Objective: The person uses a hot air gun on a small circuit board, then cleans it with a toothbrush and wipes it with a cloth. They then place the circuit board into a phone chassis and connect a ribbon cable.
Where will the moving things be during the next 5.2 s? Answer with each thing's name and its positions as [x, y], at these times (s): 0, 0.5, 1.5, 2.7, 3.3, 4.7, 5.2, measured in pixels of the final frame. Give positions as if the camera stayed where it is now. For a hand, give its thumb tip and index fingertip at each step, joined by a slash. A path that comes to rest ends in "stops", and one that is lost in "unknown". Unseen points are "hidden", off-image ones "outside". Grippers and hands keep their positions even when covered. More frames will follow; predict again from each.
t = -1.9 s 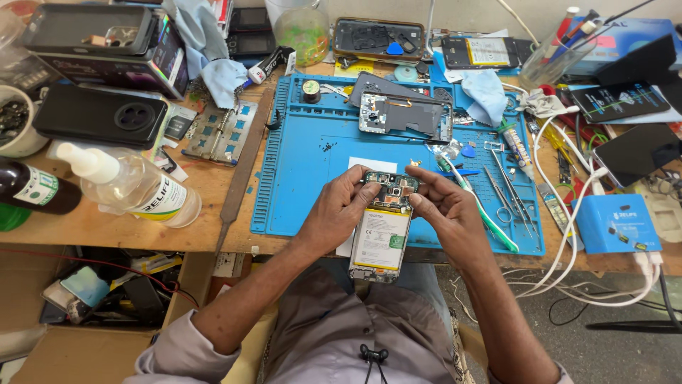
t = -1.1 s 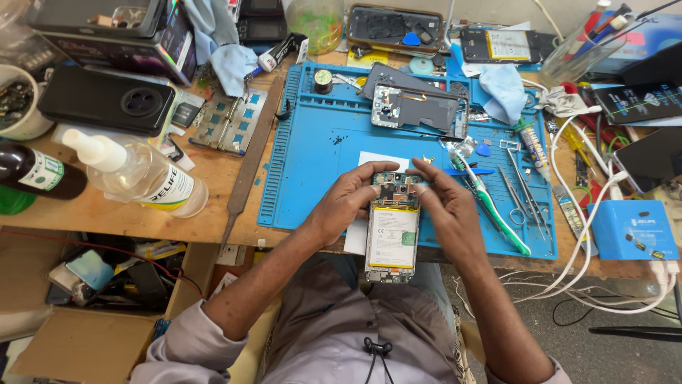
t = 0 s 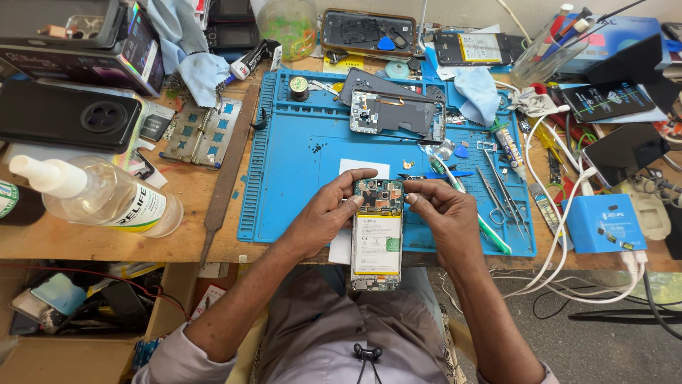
right hand: [409, 200]/[406, 183] [401, 199]/[405, 187] [400, 208]/[403, 196] [391, 228]/[403, 178] [381, 216]/[397, 177] [398, 212]/[405, 174] [391, 216]/[403, 180]

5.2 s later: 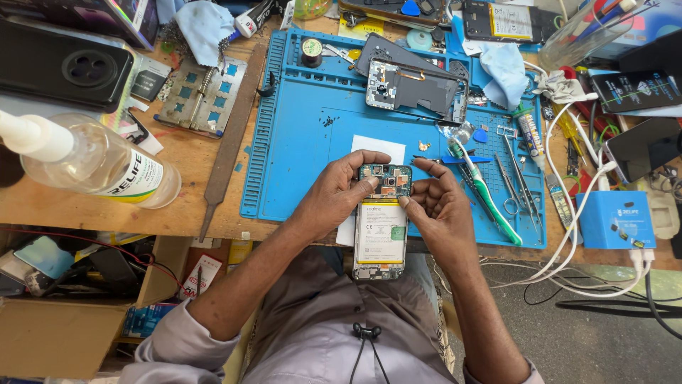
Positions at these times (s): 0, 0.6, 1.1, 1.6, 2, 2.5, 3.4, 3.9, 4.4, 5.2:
opened smartphone chassis with battery and circuit board: [382, 222] [382, 223] [383, 223] [382, 223] [382, 223] [382, 223] [386, 209] [382, 201] [383, 202] [402, 212]
left hand: [377, 180]/[389, 163] [378, 180]/[390, 163] [379, 181]/[391, 162] [379, 182]/[391, 164] [379, 181]/[392, 164] [379, 180]/[392, 163] [378, 173]/[387, 164] [372, 175]/[381, 166] [376, 178]/[384, 164] [362, 202]/[371, 197]
right hand: [401, 200]/[417, 163] [401, 196]/[415, 165] [403, 196]/[417, 163] [402, 198]/[418, 161] [393, 185]/[407, 153] [387, 180]/[403, 151] [399, 199]/[405, 172] [400, 209]/[399, 188] [387, 208]/[402, 167] [407, 253]/[400, 188]

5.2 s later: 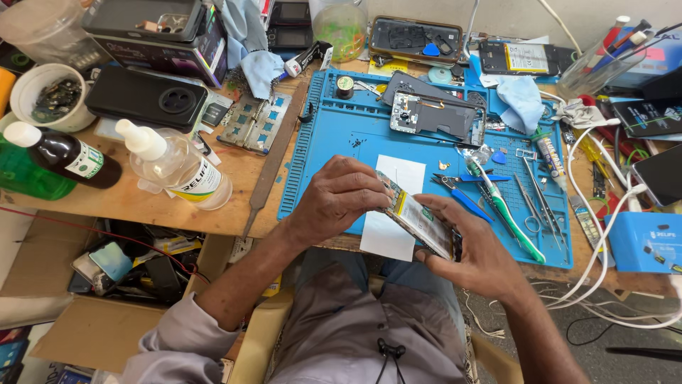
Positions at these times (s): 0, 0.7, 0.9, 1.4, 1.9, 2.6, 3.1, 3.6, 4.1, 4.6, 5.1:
opened smartphone chassis with battery and circuit board: [418, 219] [415, 208] [422, 205] [422, 204] [422, 203] [389, 204] [412, 205] [416, 202] stops
left hand: [381, 208]/[389, 203] [381, 200]/[379, 191] [383, 197]/[381, 187] [385, 196]/[384, 186] [383, 193]/[379, 184] [357, 190]/[356, 180] [373, 192]/[366, 185] [382, 193]/[378, 186] stops
right hand: [423, 259]/[417, 198] [417, 204]/[415, 199] [417, 197]/[418, 194] [415, 196]/[420, 195] [421, 195]/[419, 192] [396, 196]/[406, 198] [408, 193]/[411, 194] [415, 193]/[416, 191] [415, 192]/[413, 190] [416, 190]/[413, 191] [416, 193]/[412, 185]

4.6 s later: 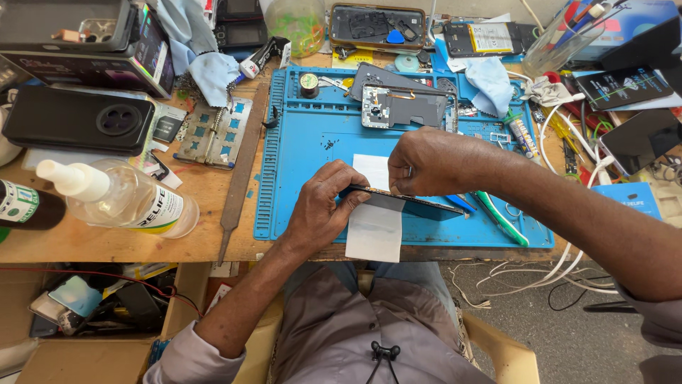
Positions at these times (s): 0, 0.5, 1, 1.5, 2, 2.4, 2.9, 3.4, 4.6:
opened smartphone chassis with battery and circuit board: [406, 203] [407, 204] [404, 207] [412, 208] [397, 209] [378, 212] [366, 214] [369, 217] [398, 203]
left hand: [369, 196]/[366, 189] [368, 198]/[364, 189] [354, 226]/[335, 175] [363, 215]/[360, 179] [358, 191]/[359, 169] [353, 180]/[356, 162] [351, 177]/[352, 154] [360, 182]/[365, 157] [347, 169]/[367, 162]
right hand: [403, 189]/[400, 190] [404, 192]/[398, 184] [442, 229]/[438, 219] [437, 225]/[438, 224] [411, 253]/[428, 207] [471, 217]/[476, 194] [482, 215]/[484, 200] [513, 199]/[512, 183] [396, 249]/[409, 202]

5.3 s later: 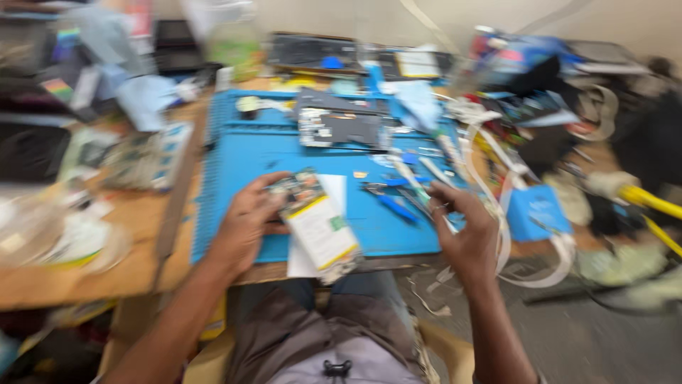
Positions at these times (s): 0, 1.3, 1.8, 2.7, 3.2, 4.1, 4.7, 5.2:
long metal tweezers: [440, 179] [403, 154] [398, 155] [429, 174] [401, 163] [396, 160] [413, 186] [376, 183]
left hand: [285, 196]/[292, 179] [295, 188]/[311, 178] [296, 189]/[313, 178] [300, 191]/[316, 176] [301, 190]/[317, 177] [301, 185]/[317, 178] [300, 186]/[316, 179] [302, 191]/[313, 177]
right hand: [431, 205]/[436, 181] [386, 161]/[392, 148] [384, 165]/[389, 152] [411, 179]/[423, 167] [391, 168]/[398, 153] [385, 166]/[393, 150] [396, 188]/[405, 177] [384, 200]/[386, 185]

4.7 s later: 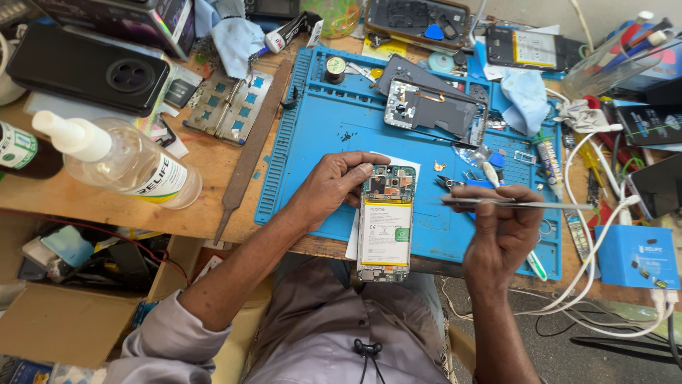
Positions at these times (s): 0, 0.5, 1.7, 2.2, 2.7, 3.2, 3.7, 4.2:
long metal tweezers: [517, 204] [461, 186] [432, 176] stops
right hand: [485, 198]/[498, 187] [460, 203]/[467, 187] [409, 202]/[386, 168] [404, 210]/[392, 182] [398, 206]/[386, 173] [401, 203]/[381, 159] [391, 214]/[375, 172] [384, 216]/[371, 169]

